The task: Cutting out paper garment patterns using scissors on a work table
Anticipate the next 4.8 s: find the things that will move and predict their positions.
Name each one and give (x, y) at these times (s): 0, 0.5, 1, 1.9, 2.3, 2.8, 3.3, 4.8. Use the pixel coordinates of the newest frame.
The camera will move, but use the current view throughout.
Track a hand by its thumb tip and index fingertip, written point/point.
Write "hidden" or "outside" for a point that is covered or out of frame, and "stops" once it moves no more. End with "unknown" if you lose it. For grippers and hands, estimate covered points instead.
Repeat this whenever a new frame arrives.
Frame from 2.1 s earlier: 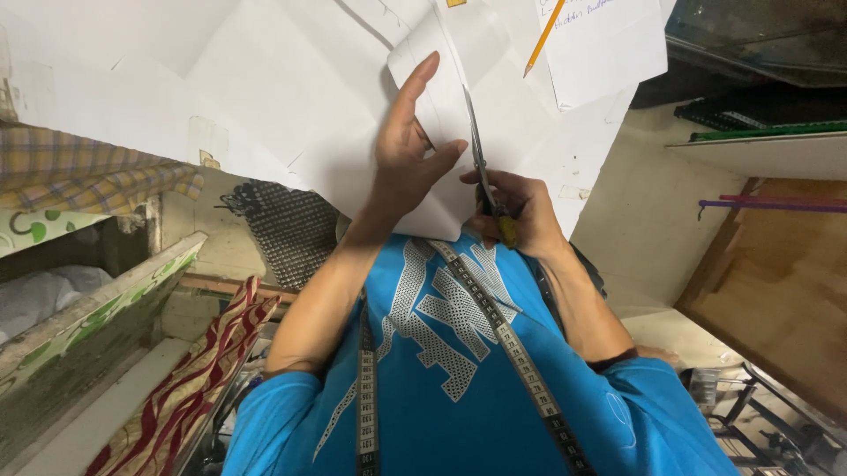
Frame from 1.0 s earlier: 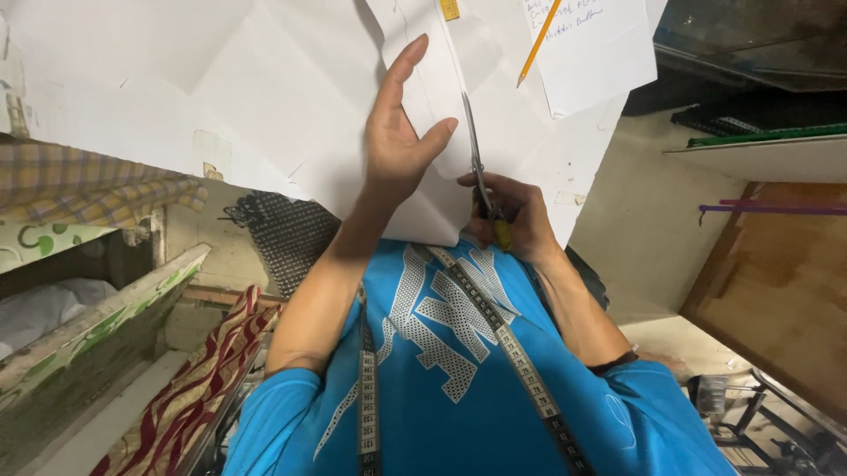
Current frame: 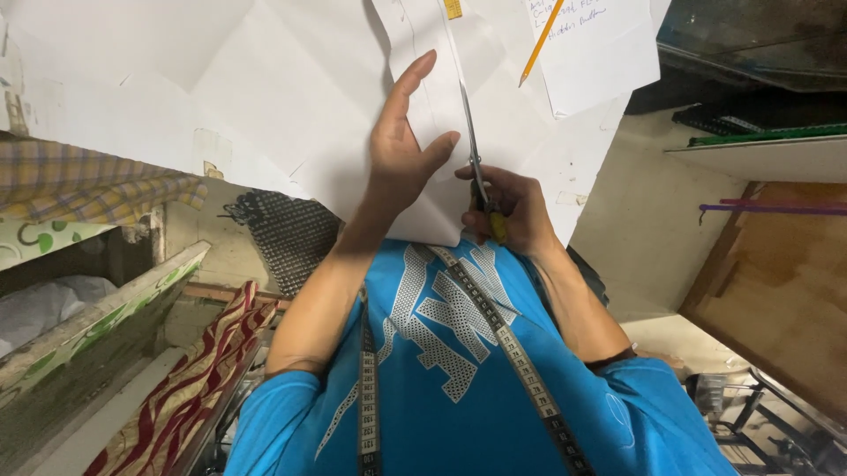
scissors with yellow handle: (476, 167) (475, 168) (475, 165) (473, 161) (475, 152) (479, 164) (482, 156) (490, 152)
long white paper pattern strip: (430, 79) (430, 81) (429, 68) (431, 71) (435, 70) (434, 55) (442, 61) (461, 68)
left hand: (455, 134)/(428, 62) (453, 129)/(431, 65) (451, 112)/(414, 30) (451, 127)/(423, 44) (456, 132)/(430, 49) (453, 81)/(436, 7) (462, 102)/(435, 9) (459, 87)/(461, 32)
right hand: (461, 215)/(458, 177) (462, 216)/(457, 178) (459, 214)/(457, 172) (456, 212)/(455, 173) (464, 196)/(455, 166) (462, 213)/(463, 174) (458, 211)/(460, 168) (474, 198)/(473, 163)

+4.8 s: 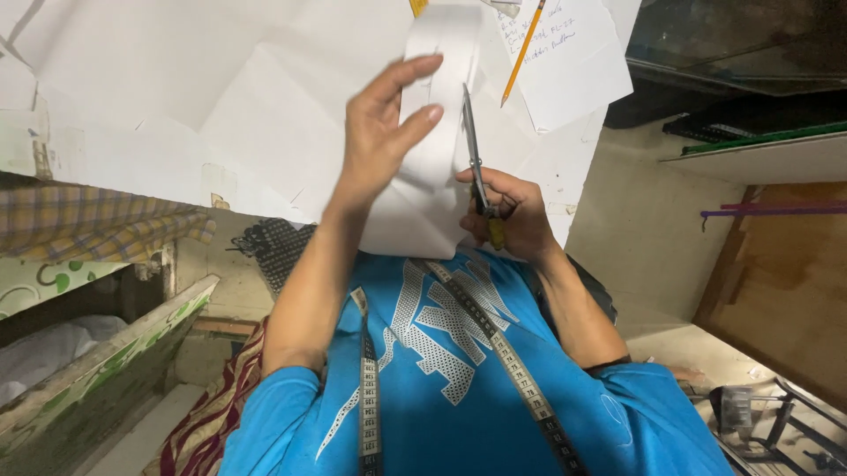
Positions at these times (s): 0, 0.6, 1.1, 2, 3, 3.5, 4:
long white paper pattern strip: (439, 93) (449, 95) (445, 100) (446, 93) (449, 103) stops
left hand: (439, 110)/(437, 62) (459, 136)/(455, 44) (456, 145)/(457, 51) (462, 111)/(438, 22) (464, 126)/(439, 41) (464, 134)/(444, 50) (466, 136)/(451, 59)

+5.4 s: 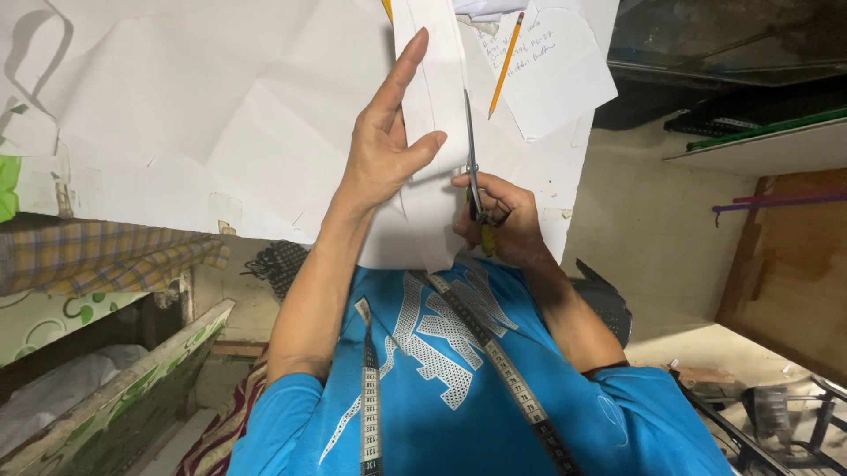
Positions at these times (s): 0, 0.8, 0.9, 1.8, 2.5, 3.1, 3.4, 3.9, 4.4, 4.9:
scissors with yellow handle: (474, 173) (477, 162) (476, 162) (479, 166) (479, 166) (477, 162) (476, 162) (475, 159) stops
long white paper pattern strip: (434, 95) (441, 104) (440, 104) (440, 102) (443, 110) (445, 113) (445, 113) (447, 115) (445, 118) (444, 126)
left hand: (444, 134)/(420, 50) (449, 150)/(433, 64) (447, 151)/(432, 65) (460, 126)/(443, 51) (460, 140)/(450, 67) (461, 146)/(450, 75) (459, 148)/(450, 78) (458, 153)/(451, 84) (457, 157)/(449, 88) (454, 164)/(452, 95)

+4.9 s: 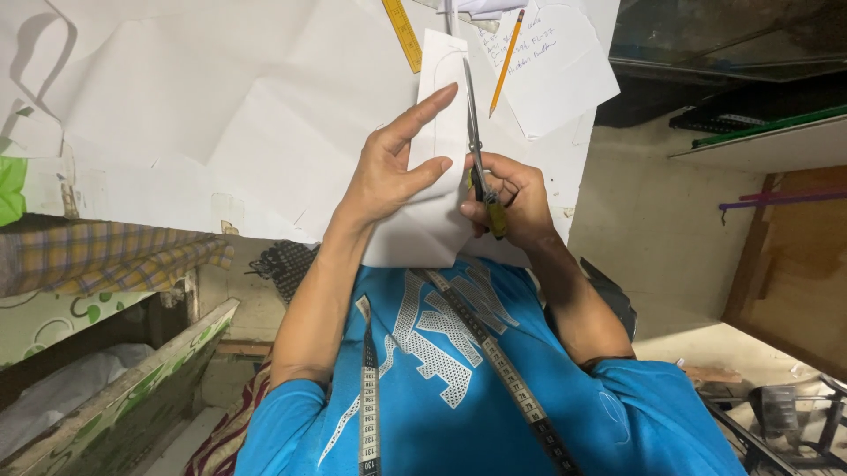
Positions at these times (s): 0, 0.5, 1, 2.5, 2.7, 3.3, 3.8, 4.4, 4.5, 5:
scissors with yellow handle: (476, 151) (477, 150) (479, 147) (521, 104) (531, 99) (494, 168) (484, 162) (485, 161) (485, 161) (486, 169)
long white paper pattern strip: (442, 124) (443, 127) (446, 132) (401, 118) (393, 111) (394, 91) (396, 93) stops
left hand: (452, 162)/(450, 93) (451, 168)/(452, 98) (454, 175)/(456, 107) (427, 145)/(433, 166) (458, 138)/(467, 148) (453, 97)/(451, 89) (456, 101)/(459, 102) (459, 106)/(461, 102) (459, 106)/(463, 104) (460, 112)/(465, 119)
right hand: (461, 206)/(462, 167) (462, 207)/(462, 166) (463, 206)/(462, 163) (476, 123)/(505, 109) (478, 135)/(508, 119) (477, 212)/(473, 182) (465, 208)/(463, 172) (467, 201)/(464, 172) (470, 199)/(465, 172) (467, 211)/(467, 184)

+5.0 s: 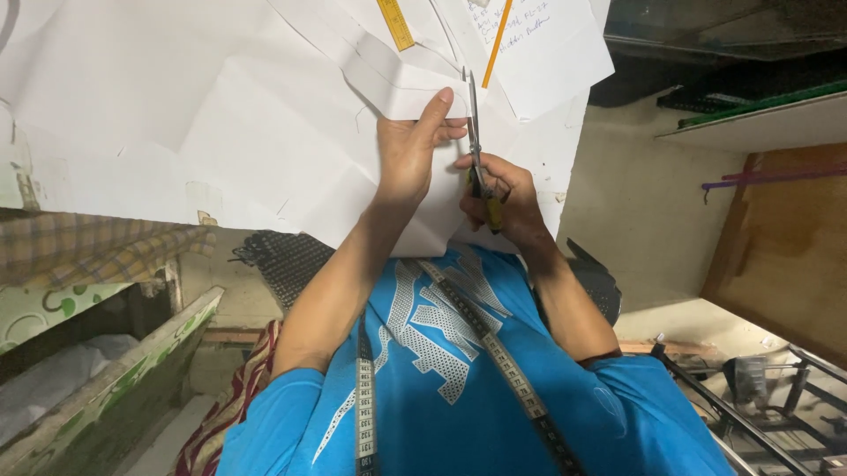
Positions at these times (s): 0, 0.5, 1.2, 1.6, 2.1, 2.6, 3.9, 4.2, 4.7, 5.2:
scissors with yellow handle: (476, 153) (479, 172) (482, 200) (484, 213) (487, 216) (487, 213) (476, 211) (472, 208) (465, 201) (458, 191)
long white paper pattern strip: (384, 77) (390, 90) (395, 108) (398, 116) (403, 120) (403, 123) (402, 122) (408, 110) stops
left hand: (449, 93)/(454, 100) (450, 116)/(454, 116) (449, 143)/(451, 163) (444, 149)/(452, 166) (448, 150)/(450, 169) (445, 155)/(450, 172) (425, 157)/(371, 112) (432, 153)/(392, 95) (430, 160)/(398, 93) (431, 166)/(403, 97)
right hand: (457, 197)/(456, 169) (462, 218)/(463, 190) (475, 247)/(467, 220) (481, 260)/(471, 231) (487, 263)/(476, 235) (489, 263)/(475, 232) (478, 260)/(467, 229) (469, 255)/(460, 223) (460, 249)/(452, 219) (452, 243)/(441, 203)

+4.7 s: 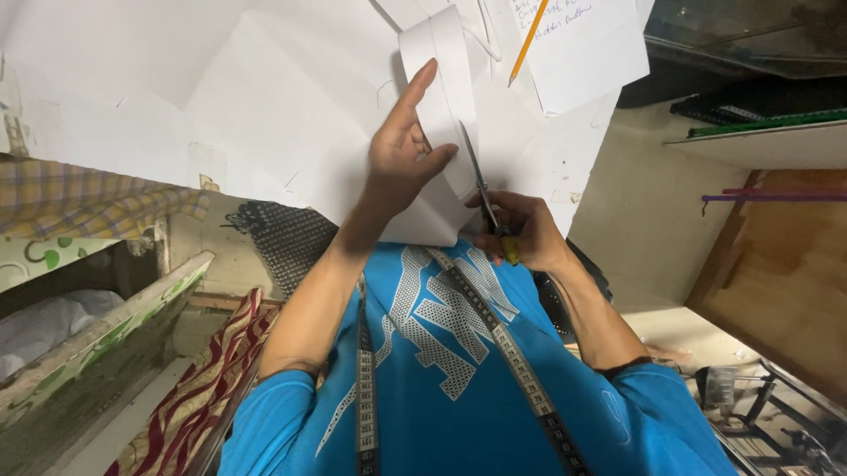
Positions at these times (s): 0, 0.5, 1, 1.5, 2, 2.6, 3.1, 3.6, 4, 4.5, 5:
scissors with yellow handle: (483, 193) (478, 183) (479, 182) (476, 175) (476, 167) (480, 172) (476, 175) (476, 167) (475, 157) (474, 170) (475, 165)
long white paper pattern strip: (441, 86) (442, 87) (445, 67) (444, 63) (449, 70) (449, 71) (439, 76) (439, 84) (444, 83) (438, 75) (441, 75)
left hand: (454, 147)/(429, 72) (455, 154)/(434, 77) (453, 119)/(430, 41) (457, 126)/(431, 47) (460, 140)/(440, 65) (456, 118)/(431, 30) (453, 125)/(433, 37) (454, 142)/(441, 54) (458, 154)/(448, 65) (443, 90)/(423, 17) (451, 111)/(428, 26)
right hand: (473, 242)/(467, 210) (466, 235)/(458, 193) (467, 233)/(466, 201) (461, 230)/(461, 196) (459, 220)/(459, 187) (461, 227)/(461, 185) (460, 230)/(455, 186) (458, 218)/(452, 180) (456, 208)/(453, 172) (461, 225)/(455, 184) (456, 221)/(452, 171)

